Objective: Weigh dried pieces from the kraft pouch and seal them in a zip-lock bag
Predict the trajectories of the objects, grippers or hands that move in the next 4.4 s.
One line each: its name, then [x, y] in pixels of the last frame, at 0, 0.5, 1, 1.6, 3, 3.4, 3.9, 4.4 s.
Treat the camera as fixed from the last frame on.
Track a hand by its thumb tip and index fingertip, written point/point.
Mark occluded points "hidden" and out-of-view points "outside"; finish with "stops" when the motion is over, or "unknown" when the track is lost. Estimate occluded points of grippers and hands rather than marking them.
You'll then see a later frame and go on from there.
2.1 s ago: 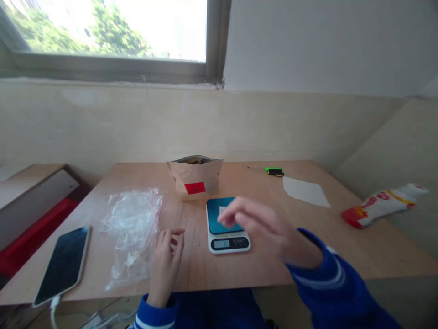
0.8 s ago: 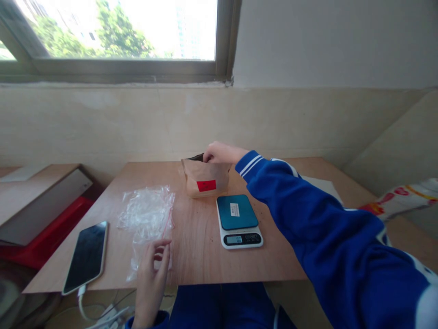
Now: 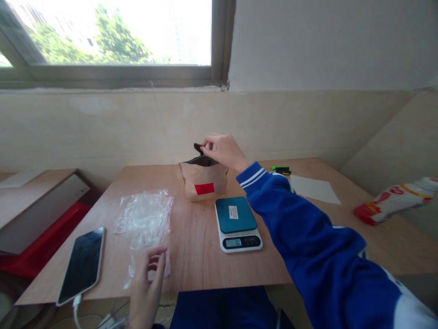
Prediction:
dark narrow dried piece: [198, 148] [235, 208] stops
curved brown dried piece: hidden hidden hidden hidden [226, 204] [225, 220] [229, 223] [228, 222]
left hand: [165, 256]/[164, 253] [165, 254]/[163, 251] [168, 254]/[166, 251] [165, 257]/[164, 253] [173, 254]/[172, 252] [184, 252]/[185, 250] [228, 240]/[224, 219] [215, 237]/[213, 218]
right hand: [202, 147]/[203, 149] [236, 207]/[238, 211] [218, 157]/[212, 157] [204, 180]/[199, 179] [229, 205]/[227, 207] [229, 217]/[228, 220] [231, 218]/[227, 218] [242, 205]/[237, 202]

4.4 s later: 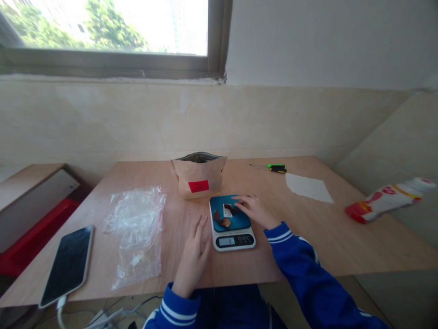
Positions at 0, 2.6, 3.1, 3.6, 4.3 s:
dark round dried piece: hidden hidden [202, 150] [225, 195] [216, 200]
left hand: [208, 236]/[206, 217] [157, 268]/[162, 260] [161, 267]/[165, 261] stops
right hand: [236, 203]/[231, 200] [194, 171]/[191, 168] [200, 156]/[195, 159] [224, 200]/[219, 188] [224, 189]/[219, 186]

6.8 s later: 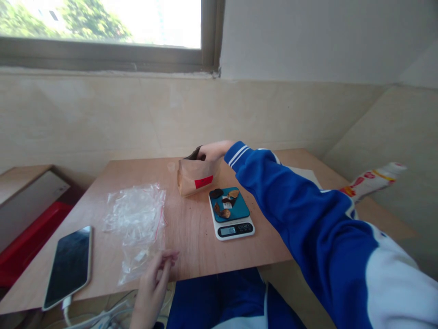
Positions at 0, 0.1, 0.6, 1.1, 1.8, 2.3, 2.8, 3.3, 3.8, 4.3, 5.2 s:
small tan dried piece: [233, 194] [233, 194] [233, 194] [233, 194] [233, 194] [233, 194] [233, 194] [233, 194] [234, 193] [238, 188] [196, 148]
pale cream dried piece: hidden hidden [201, 143] [244, 199] [243, 205] [243, 205] [246, 205] [242, 206] stops
left hand: [173, 259]/[177, 257] [174, 259]/[177, 257] [172, 260]/[174, 258] [176, 257]/[177, 254] [175, 259]/[177, 256] [169, 264]/[170, 259] [174, 260]/[177, 257] [174, 260]/[177, 258] [173, 263]/[176, 259] [174, 260]/[178, 258] [163, 259]/[166, 253]
right hand: [203, 170]/[197, 167] [203, 166]/[198, 166] [204, 142]/[196, 141] [250, 192]/[246, 187] [247, 195]/[246, 195] [249, 195]/[244, 194] [243, 209]/[241, 200] [237, 209]/[234, 198] [229, 201]/[227, 193] [235, 190]/[232, 188] [197, 144]/[192, 143]

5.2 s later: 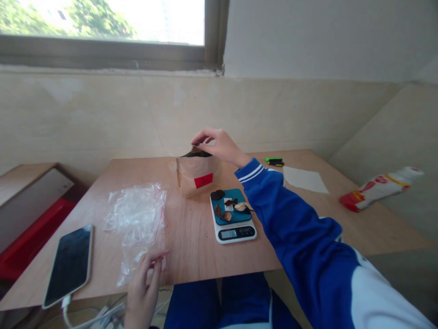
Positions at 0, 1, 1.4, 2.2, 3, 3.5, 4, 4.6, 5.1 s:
dark narrow dried piece: [232, 201] [232, 201] [230, 193] [198, 127] [215, 132] [223, 145] [224, 202] stops
small tan dried piece: [196, 149] [235, 190] [235, 191] stops
left hand: [161, 261]/[165, 255] [153, 258]/[159, 252] [153, 259]/[159, 254] [153, 258]/[149, 244] [155, 255]/[153, 245] [156, 255]/[153, 246] stops
right hand: [198, 145]/[193, 144] [230, 196]/[229, 193] [225, 198]/[227, 194] [197, 126]/[196, 124] [217, 130]/[212, 129] [223, 143]/[218, 142] [224, 204]/[219, 198] [238, 209]/[233, 202] [217, 195]/[213, 194]

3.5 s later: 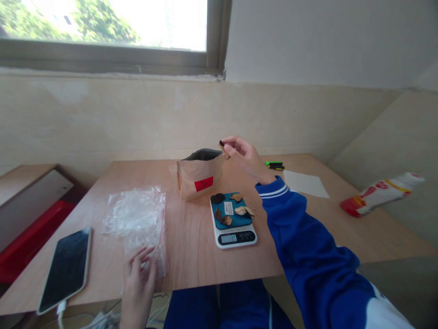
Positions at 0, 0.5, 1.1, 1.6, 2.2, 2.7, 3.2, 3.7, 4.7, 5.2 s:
clear zip-lock bag: [144, 256] [144, 256] [144, 256] [144, 256] [150, 255] [160, 249] [205, 243] [220, 221] [212, 229] [219, 228]
dark narrow dried piece: [224, 149] [224, 206] [223, 207] [223, 207] [223, 207] [223, 207] [223, 207] [223, 207] hidden hidden
curved brown dried piece: [224, 219] [224, 219] [224, 219] [224, 219] [224, 219] [224, 219] [224, 219] [225, 219] [237, 198] [214, 205]
pale cream dried piece: [242, 211] [242, 211] [242, 211] [242, 211] [242, 211] [242, 211] [242, 211] [241, 210] [239, 209] [218, 219]
left hand: [155, 260]/[152, 250] [156, 260]/[153, 250] [158, 260]/[156, 251] [156, 262]/[155, 253] [167, 256]/[157, 247] [163, 253]/[161, 254] [196, 253]/[185, 249] [197, 215]/[194, 212] [197, 210]/[198, 219] [200, 207]/[202, 214]
right hand: [224, 147]/[219, 146] [224, 208]/[219, 202] [238, 213]/[234, 206] [218, 199]/[213, 197] [227, 195]/[220, 195] [235, 224]/[225, 224] [200, 249]/[206, 243] [224, 221]/[226, 203] [244, 199]/[233, 197] [219, 210]/[212, 204]

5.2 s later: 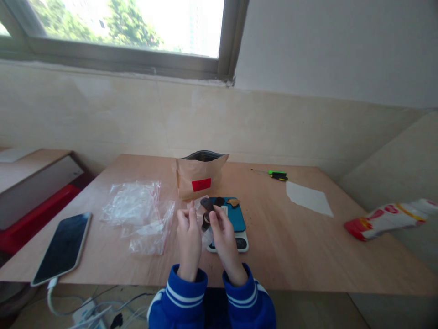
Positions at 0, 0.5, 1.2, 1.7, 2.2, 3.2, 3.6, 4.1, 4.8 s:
clear zip-lock bag: [199, 226] [192, 226] [193, 227] [194, 229] [195, 230] [230, 241] [211, 233] [213, 241] [209, 240]
small tan dried piece: [233, 202] [233, 202] [233, 202] [233, 203] [195, 225] hidden hidden hidden hidden
dark round dried piece: [219, 201] [211, 203] [200, 207] hidden hidden hidden hidden hidden hidden
pale cream dried piece: [207, 220] [191, 226] [191, 227] hidden hidden hidden hidden [215, 254] [203, 253]
left hand: [193, 207]/[194, 214] [178, 209]/[180, 215] [178, 210]/[180, 215] unknown
right hand: [211, 212]/[206, 205] [214, 210]/[206, 205] [200, 214]/[203, 188] [235, 206]/[232, 203] [214, 214]/[209, 200] [270, 214]/[258, 230] [225, 229]/[226, 224] [233, 219]/[237, 215] [232, 225]/[231, 224]

